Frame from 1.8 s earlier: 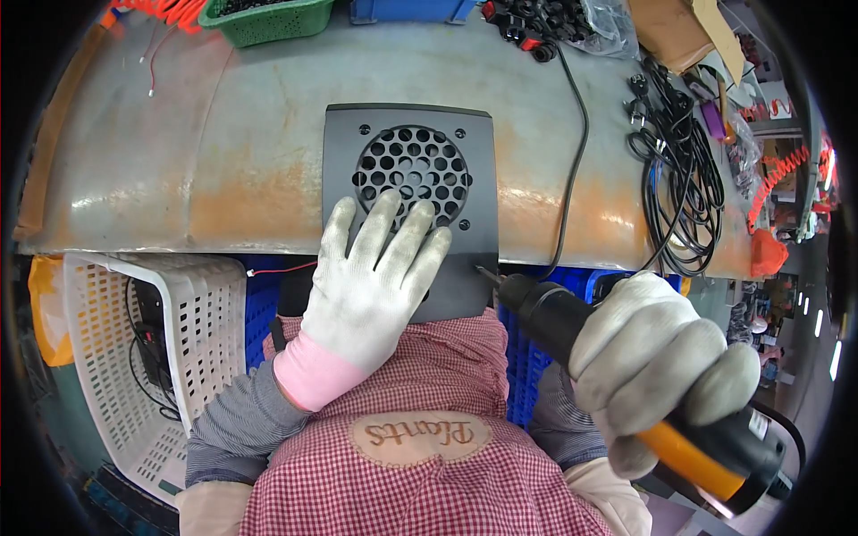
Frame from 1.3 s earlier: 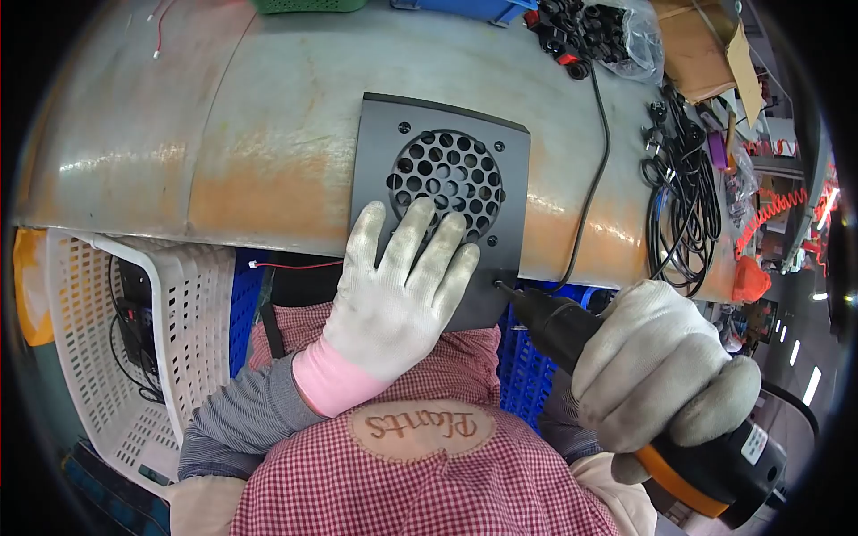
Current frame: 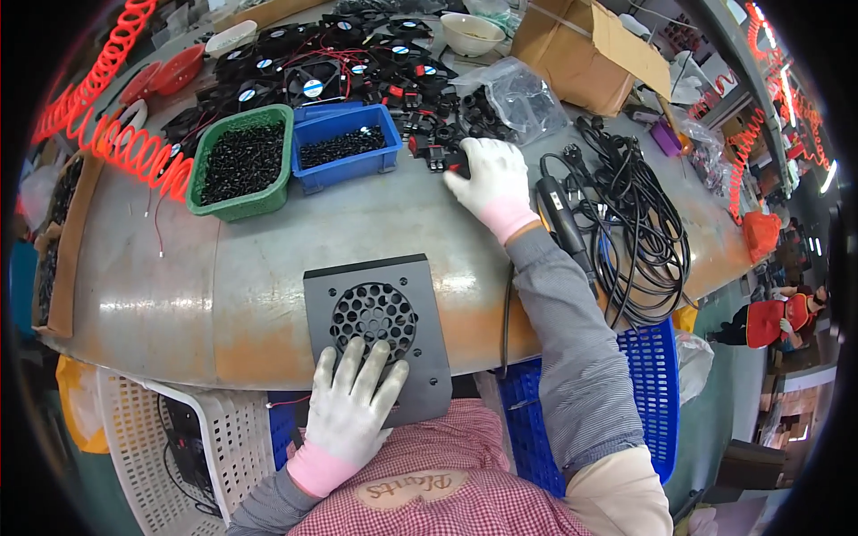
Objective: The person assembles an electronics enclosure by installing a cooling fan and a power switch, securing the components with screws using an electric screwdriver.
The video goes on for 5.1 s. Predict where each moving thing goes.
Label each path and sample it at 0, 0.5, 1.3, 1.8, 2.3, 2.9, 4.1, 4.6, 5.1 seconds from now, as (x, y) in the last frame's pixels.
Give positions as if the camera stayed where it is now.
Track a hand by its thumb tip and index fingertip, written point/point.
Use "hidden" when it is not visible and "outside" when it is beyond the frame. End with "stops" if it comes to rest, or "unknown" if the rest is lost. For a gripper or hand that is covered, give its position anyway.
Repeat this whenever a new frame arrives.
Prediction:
black metal enclosure panel with fan: (377, 340) (377, 340) (377, 340) (377, 340) (377, 345) (376, 355) (392, 361) (383, 350) (352, 314)
red rocker switch: (456, 166) (440, 188) (382, 450) (370, 445) (349, 417) (338, 422) (350, 431) (339, 417) (309, 391)
left hand: (385, 429)/(400, 368) (395, 442)/(393, 383) (376, 454)/(391, 426) (373, 458)/(373, 425) (357, 435)/(342, 400) (340, 440)/(334, 404) (347, 429)/(340, 382) (352, 424)/(334, 380) (291, 374)/(295, 362)
right hand: (457, 171)/(467, 157) (448, 194)/(440, 182) (390, 458)/(376, 407) (407, 458)/(405, 413) (437, 405)/(422, 382) (415, 424)/(408, 418) (437, 446)/(430, 438) (422, 451)/(416, 435) (396, 406)/(391, 401)

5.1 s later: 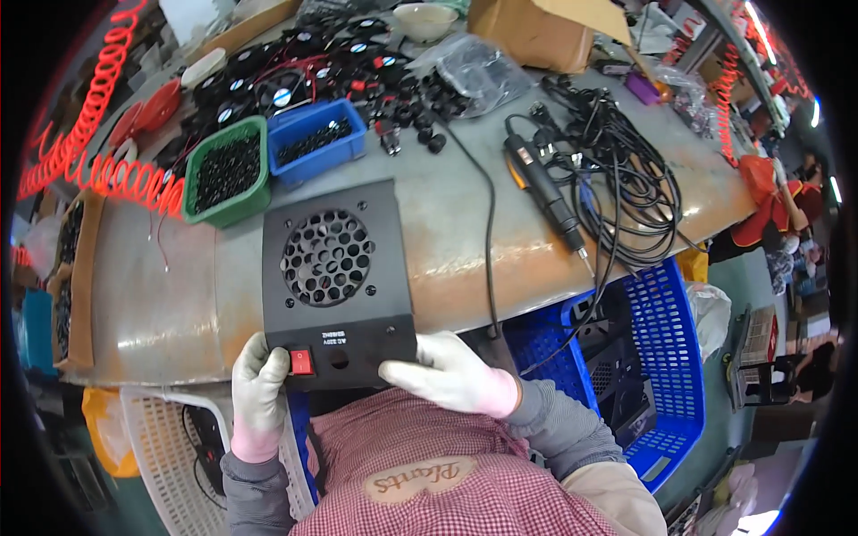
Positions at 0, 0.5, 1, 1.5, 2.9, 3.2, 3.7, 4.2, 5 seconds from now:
black metal enclosure panel with fan: (335, 284) (356, 270) stops
red rocker switch: (300, 360) (327, 322) stops
black cable gland: hidden hidden hidden (414, 377) (394, 406) (395, 404) (397, 404) (393, 399) (388, 401)
left hand: (284, 348)/(290, 339) (291, 315)/(287, 315) (376, 375)/(375, 346) (399, 392)/(400, 368) (396, 418)/(394, 389) (397, 416)/(395, 388) (397, 416)/(395, 389) (391, 413)/(389, 387) (394, 416)/(388, 390)
right hand: (383, 366)/(382, 365) (436, 146)/(444, 123) (375, 373)/(373, 334) (406, 400)/(404, 377) (406, 410)/(393, 385) (403, 403)/(396, 387) (405, 409)/(397, 394) (408, 405)/(390, 376) (398, 406)/(392, 390)

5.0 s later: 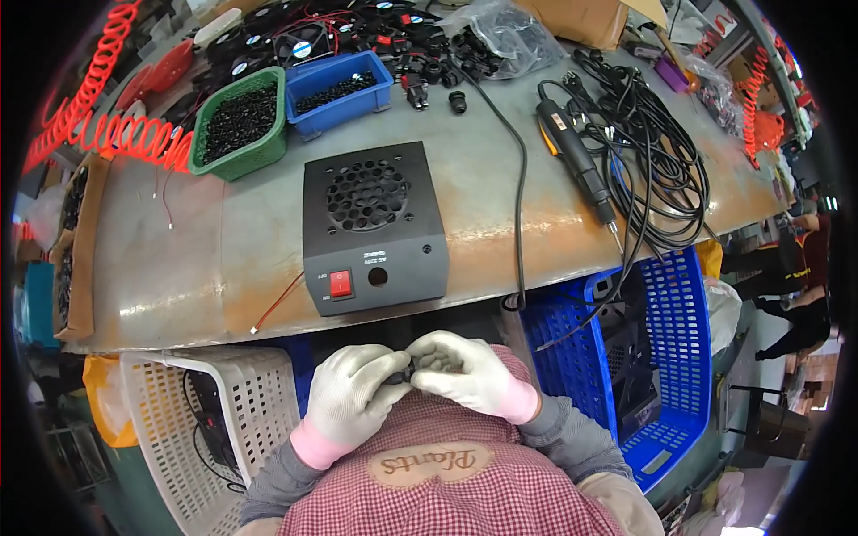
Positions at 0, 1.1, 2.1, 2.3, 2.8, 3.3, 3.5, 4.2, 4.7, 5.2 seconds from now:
black metal enclosure panel with fan: (373, 228) (323, 216) (293, 213) (298, 215) (285, 222) (287, 223) (282, 223) (280, 224) stops
left hand: (408, 389)/(403, 360) (344, 332)/(303, 272) (287, 314)/(263, 269) (282, 309)/(267, 269) (279, 311)/(261, 276) (281, 310)/(266, 275) (283, 314)/(263, 278) stops
right hand: (413, 378)/(407, 360) (381, 361)/(355, 304) (300, 307)/(287, 274) (302, 306)/(290, 272) (301, 312)/(286, 277) (285, 304)/(293, 273) (295, 316)/(290, 282) (302, 312)/(291, 275) (289, 319)/(289, 272) (291, 308)/(287, 271)

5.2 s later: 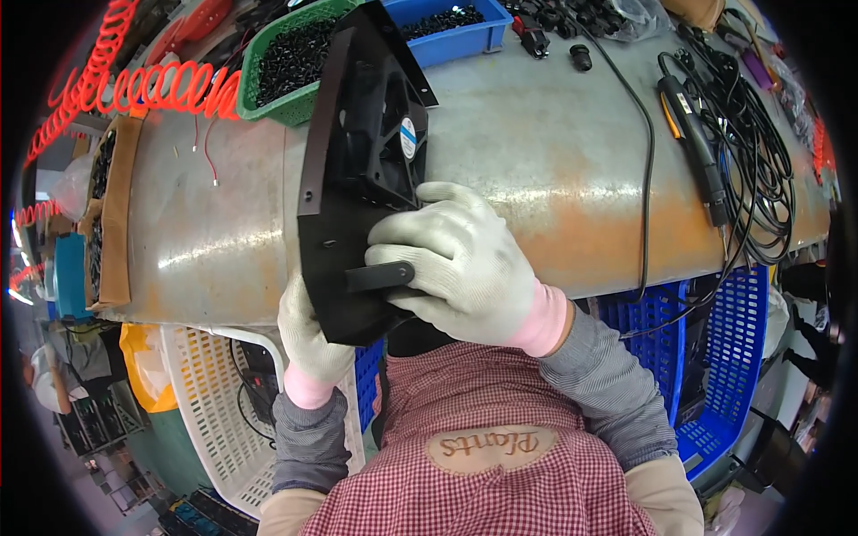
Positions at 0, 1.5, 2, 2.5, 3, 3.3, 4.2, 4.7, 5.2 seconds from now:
black metal enclosure panel with fan: (359, 178) (418, 195) (426, 195) (449, 213) (457, 212) (441, 217) (493, 208) (506, 199) (498, 198)
left hand: (376, 297)/(340, 250) (375, 310)/(347, 253) (387, 314)/(365, 262) (459, 341)/(443, 315) (438, 339)/(445, 311) (448, 352)/(466, 333) (478, 334)/(474, 301) (482, 327)/(488, 285) (479, 337)/(458, 302)
right hand: (389, 298)/(388, 252) (447, 343)/(464, 304) (451, 345)/(465, 309) (465, 343)/(467, 323) (473, 346)/(479, 309) (447, 346)/(454, 308) (511, 328)/(507, 290) (501, 361)/(506, 292) (485, 368)/(502, 297)

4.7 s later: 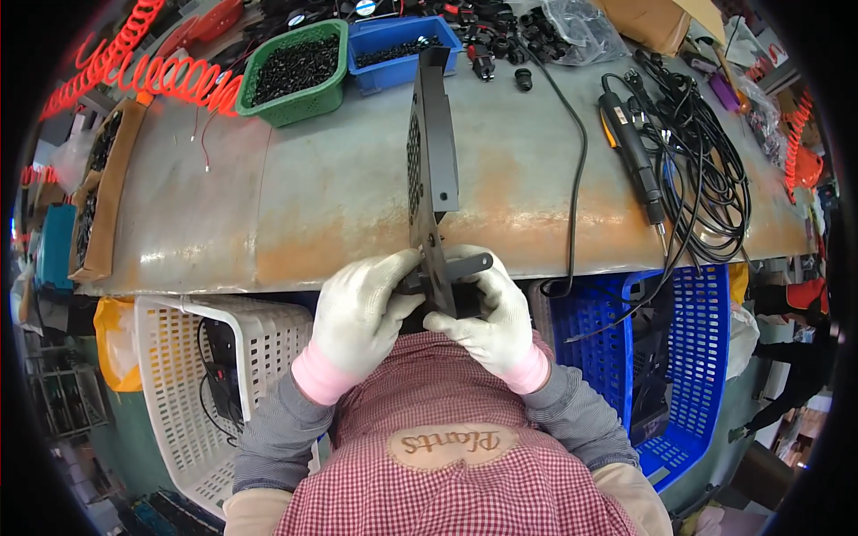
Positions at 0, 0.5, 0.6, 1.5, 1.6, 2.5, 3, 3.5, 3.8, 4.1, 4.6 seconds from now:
black metal enclosure panel with fan: (434, 188) (429, 187) (428, 188) (432, 204) (428, 199) (413, 200) stops
red rocker switch: hidden hidden hidden (418, 269) (411, 264) (401, 265) stops
black cable gland: (412, 283) (408, 284) (403, 283) (444, 243) (439, 241) (439, 248) stops
black power cord with plug: hidden hidden hidden hidden hidden (698, 161) (191, 422) (251, 217) (269, 252) (275, 251) (283, 251)
left hand: (412, 298)/(414, 255) (409, 306)/(393, 276) (418, 297)/(404, 280) (367, 272)/(387, 244) (364, 265)/(383, 238) (454, 254)/(469, 177) (85, 190)/(121, 109) (371, 319)/(409, 282) (404, 330)/(422, 300) (433, 337)/(447, 312) (449, 344)/(454, 318)
right hand: (427, 327)/(434, 268) (412, 332)/(430, 271) (412, 331)/(431, 272) (479, 290)/(458, 262) (496, 315)/(478, 298) (705, 311)/(713, 268) (520, 422)/(511, 395) (433, 351)/(444, 338) (463, 336)/(459, 317) (460, 334)/(455, 311) (458, 345)/(461, 321)

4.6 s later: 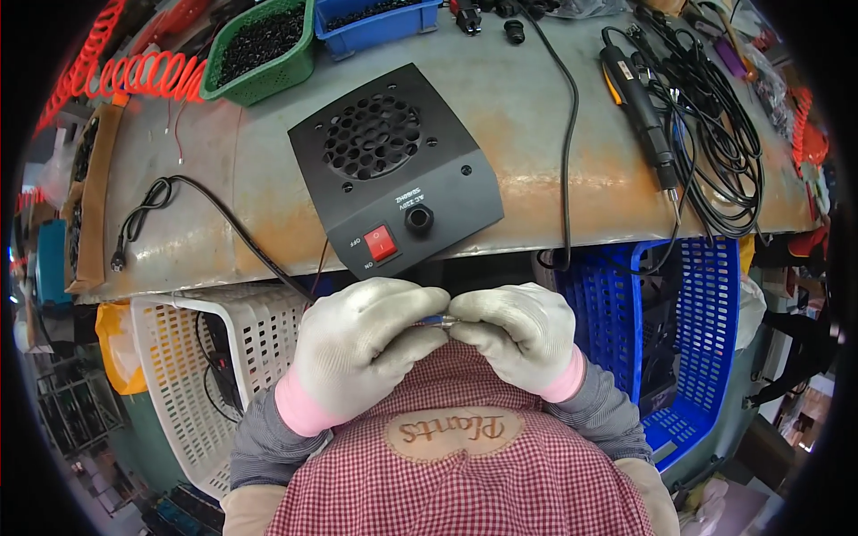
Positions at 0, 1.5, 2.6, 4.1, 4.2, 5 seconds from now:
black metal enclosure panel with fan: (393, 170) (392, 166) (383, 163) (341, 162) (340, 161) (365, 155)
black cable gland: (418, 218) (394, 248) (375, 251) hidden hidden (366, 254)
black power cord with plug: (248, 241) (211, 222) (207, 217) (213, 232) (213, 230) (204, 241)
left hand: (439, 330)/(442, 301) (374, 276)/(376, 258) (375, 267)/(360, 273) (321, 283)/(317, 259) (322, 283)/(318, 260) (368, 266)/(356, 237)
right hand: (449, 331)/(452, 304) (444, 232)/(445, 225) (414, 230)/(436, 245) (417, 257)/(406, 228) (416, 259)/(404, 230) (409, 291)/(396, 234)

